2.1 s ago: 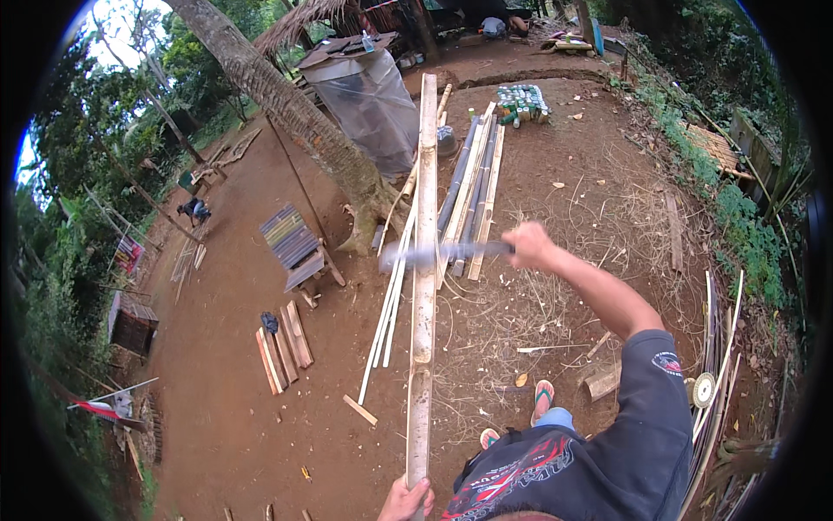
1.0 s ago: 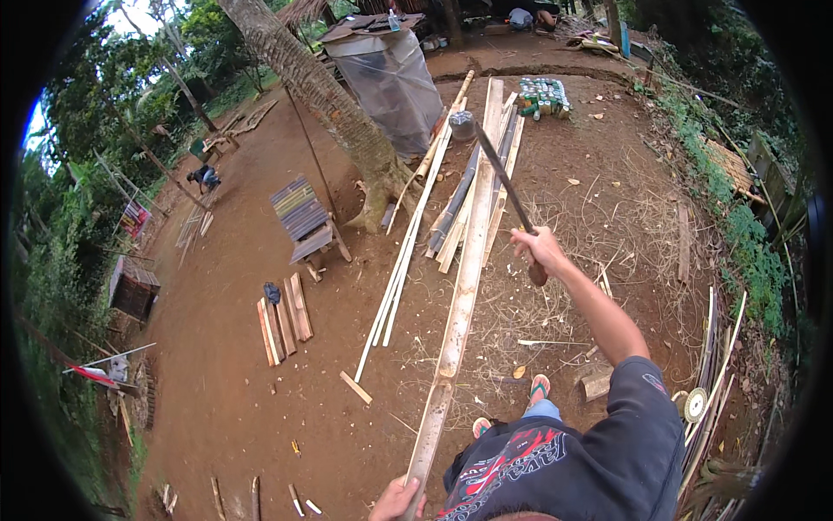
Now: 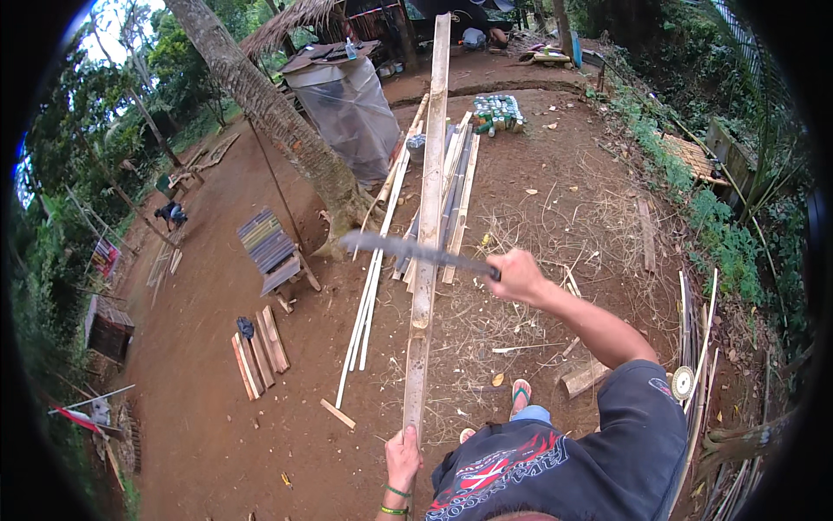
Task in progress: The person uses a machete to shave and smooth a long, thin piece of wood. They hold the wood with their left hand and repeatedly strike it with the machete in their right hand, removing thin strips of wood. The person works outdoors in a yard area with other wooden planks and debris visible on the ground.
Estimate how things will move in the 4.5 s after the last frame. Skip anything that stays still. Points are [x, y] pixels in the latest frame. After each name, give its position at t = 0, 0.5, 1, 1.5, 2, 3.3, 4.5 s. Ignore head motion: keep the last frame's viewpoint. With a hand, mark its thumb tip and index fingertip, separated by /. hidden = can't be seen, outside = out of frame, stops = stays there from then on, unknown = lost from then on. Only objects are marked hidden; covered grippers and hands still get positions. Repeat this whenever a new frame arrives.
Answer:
long split bamboo slat: [424, 280] [434, 282] [426, 273] [427, 318] [423, 307] [408, 295] [424, 320]
machete: [429, 254] [428, 344] [443, 279] [423, 318] [427, 316] [499, 173] [433, 193]
left hand: [411, 427]/[417, 447] [408, 442]/[414, 461] [398, 459]/[408, 471] [411, 434]/[416, 449] [409, 427]/[416, 448] [403, 463]/[406, 479] [407, 430]/[416, 444]
right hand: [493, 276]/[501, 281] [478, 317]/[483, 316] [492, 262]/[493, 264] [483, 326]/[486, 325] [488, 325]/[492, 326] [501, 216]/[504, 222] [429, 255]/[442, 268]

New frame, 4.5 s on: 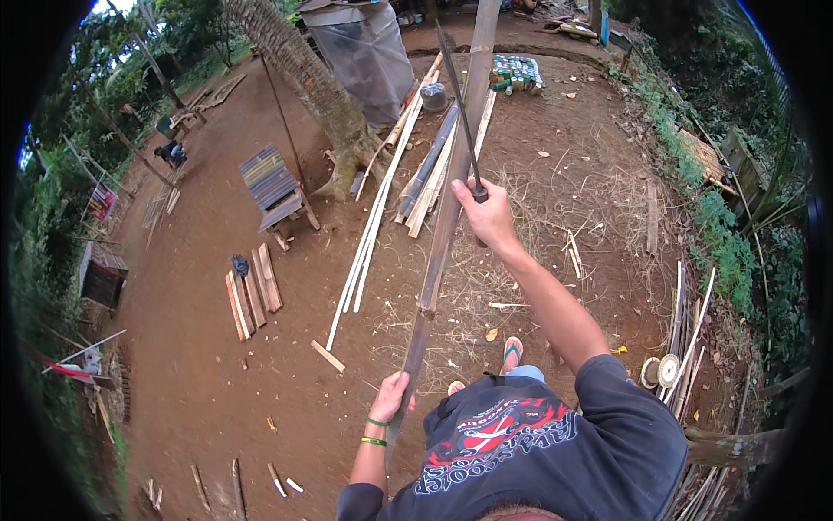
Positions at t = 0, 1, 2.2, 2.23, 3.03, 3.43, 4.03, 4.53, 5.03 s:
long split bamboo slat: [439, 254] [438, 232] [424, 233] [425, 232] [434, 231] [445, 233] [462, 211] [451, 228] [442, 225]
machete: [465, 124] [445, 169] [545, 96] [541, 101] [451, 164] [458, 160] [466, 150] [453, 219] [451, 271]
left hand: [407, 373]/[414, 389] [408, 369]/[413, 391] [392, 410]/[394, 425] [393, 408]/[395, 423] [407, 409]/[405, 412] [409, 293]/[424, 302] [435, 287]/[434, 315] [428, 297]/[434, 329] [422, 297]/[428, 299]
right hand: [454, 185]/[465, 201] [499, 202]/[509, 208] [551, 147]/[553, 154] [544, 148]/[545, 155] [443, 226]/[446, 225] [453, 230]/[457, 231] [518, 195]/[525, 203] [511, 231]/[518, 232] [503, 246]/[508, 238]

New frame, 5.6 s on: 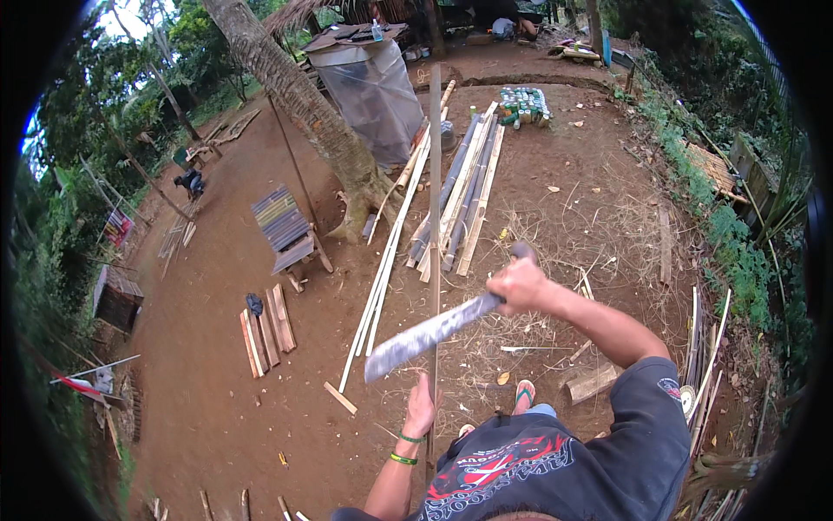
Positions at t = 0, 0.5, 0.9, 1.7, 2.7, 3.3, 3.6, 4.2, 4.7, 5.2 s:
long split bamboo slat: [433, 293] [448, 284] [453, 287] [453, 311] [443, 314] [448, 325] [445, 332] [456, 311] [461, 315] [464, 314]
machete: [445, 324] [471, 225] [492, 210] [551, 120] [517, 313] [424, 375] [470, 233] [533, 157] [443, 337] [476, 235]
left hand: [429, 381]/[431, 391] [421, 378]/[426, 403] [435, 352]/[440, 378] [422, 410]/[424, 433] [437, 407]/[425, 407] [435, 417]/[434, 419] [436, 418]/[432, 428] [438, 421]/[439, 427] stops
right hand: [504, 283]/[510, 285] [530, 227]/[534, 227] [549, 227]/[549, 230] [576, 163]/[579, 162] [518, 361]/[531, 369] [481, 361]/[486, 356] [520, 279]/[526, 288] [567, 209]/[573, 212] [500, 332]/[510, 328] [541, 250]/[546, 248]

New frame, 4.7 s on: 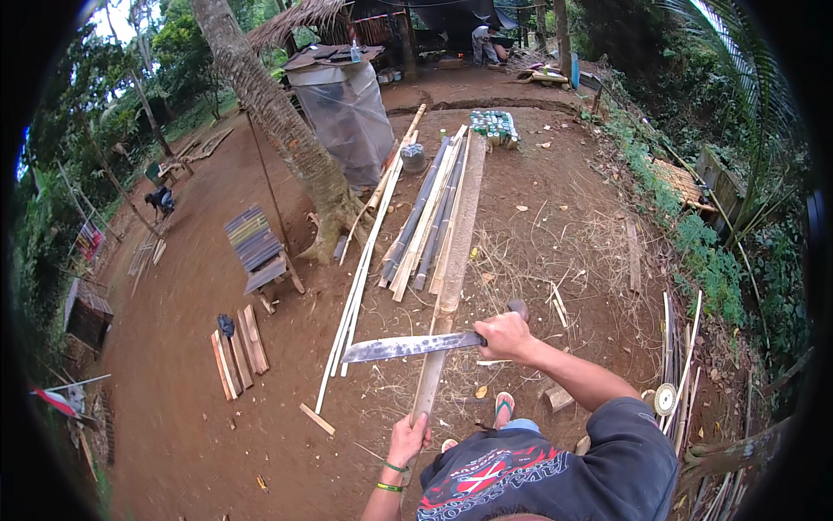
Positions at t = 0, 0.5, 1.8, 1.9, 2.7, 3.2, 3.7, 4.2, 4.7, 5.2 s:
long split bamboo slat: [442, 323] [445, 322] [413, 316] [415, 314] [419, 323] [425, 319] [403, 304] [409, 312] [413, 323] [418, 306]
machete: [427, 344] [454, 245] [412, 351] [407, 367] [421, 364] [437, 245] [417, 229] [434, 214] [537, 161] [409, 352]
left hand: [426, 417]/[429, 429] [429, 422]/[432, 430] [407, 388]/[410, 399] [407, 387]/[410, 398] [415, 398]/[418, 407] [420, 400]/[423, 411] [412, 395]/[415, 408] [411, 410]/[415, 423] [401, 420]/[407, 433] [408, 388]/[417, 406]
right hand: [483, 335]/[492, 331] [517, 256]/[521, 254] [473, 352]/[478, 348] [468, 360]/[474, 356] [471, 333]/[477, 331] [490, 243]/[495, 243] [471, 237]/[479, 239] [485, 223]/[490, 221] [538, 196]/[541, 201] [467, 335]/[471, 328]

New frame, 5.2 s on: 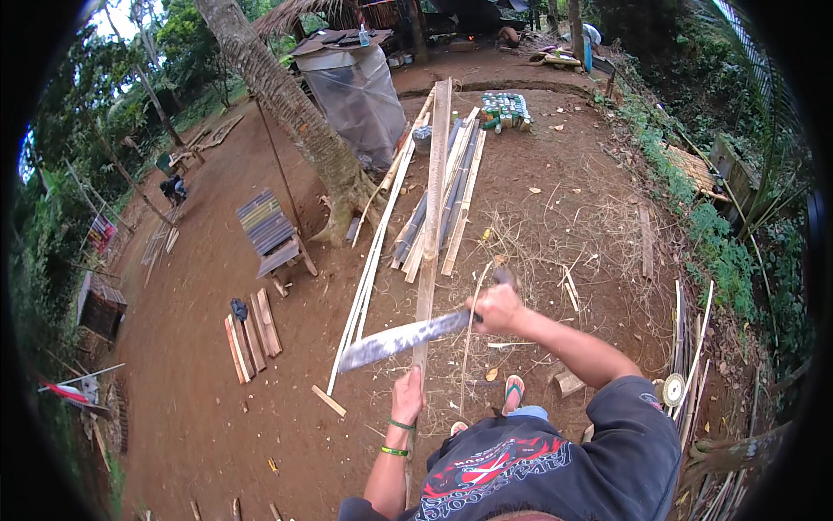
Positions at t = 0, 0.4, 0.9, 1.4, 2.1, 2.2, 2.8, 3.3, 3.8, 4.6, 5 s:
long split bamboo slat: [426, 287] [415, 293] [427, 293] [437, 300] [421, 307] [416, 303] [422, 314] [407, 309] [421, 289] [438, 317] [422, 308]
machete: [416, 332] [412, 348] [421, 346] [475, 210] [441, 282] [440, 248] [421, 292] [540, 118] [418, 357] [539, 95] [550, 240]
left hand: [415, 369]/[424, 387] [410, 378]/[419, 402] [420, 367]/[427, 396] [426, 380]/[433, 406] [416, 384]/[423, 409] [411, 379]/[422, 403] [416, 389]/[425, 413] [405, 402]/[407, 422] [415, 373]/[418, 395] [423, 404]/[426, 427] [399, 396]/[419, 417]
right hand: [475, 316]/[479, 309] [474, 329]/[474, 327] [482, 329]/[485, 326] [526, 241]/[531, 249] [496, 282]/[503, 282] [500, 254]/[508, 257] [486, 279]/[488, 279] [561, 161]/[565, 163] [475, 341]/[476, 332] [563, 137]/[569, 141] [549, 263]/[554, 270]

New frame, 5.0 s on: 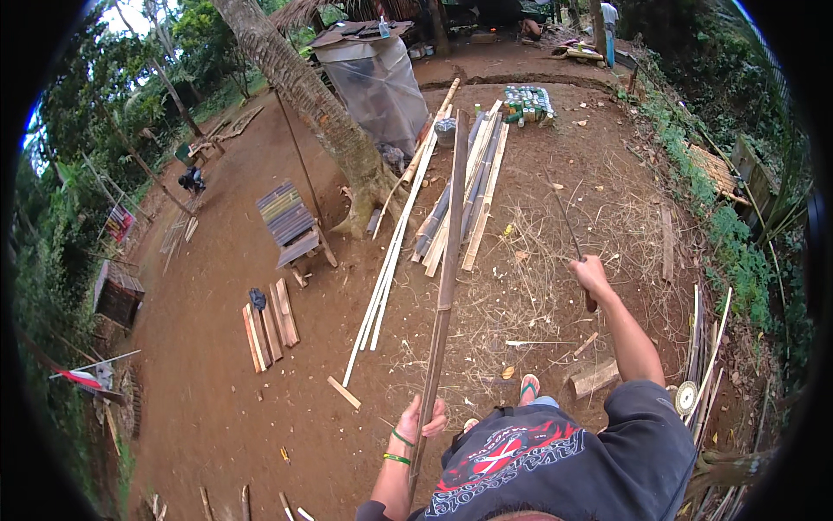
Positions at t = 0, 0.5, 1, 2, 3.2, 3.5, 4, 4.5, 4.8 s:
long split bamboo slat: [444, 306] [429, 299] [424, 317] [460, 310] [416, 294] [434, 293] [442, 294] [449, 288] [444, 285]
machete: [575, 241] [569, 357] [492, 313] [487, 187] [481, 308] [414, 383] [428, 362] [443, 349] [442, 341]
left hand: [416, 394]/[434, 416] [404, 396]/[432, 402] [423, 398]/[420, 400] [444, 419]/[437, 416] [407, 373]/[418, 381] [416, 365]/[428, 377] [423, 368]/[433, 384] [421, 366]/[429, 379] [425, 365]/[432, 386]
right hand: [573, 265]/[578, 272] [561, 364]/[565, 369] [507, 358]/[519, 367] [542, 216]/[547, 223] [511, 337]/[520, 339] [470, 361]/[475, 353] [487, 329]/[494, 329] [497, 317]/[504, 314] [492, 293]/[499, 293]

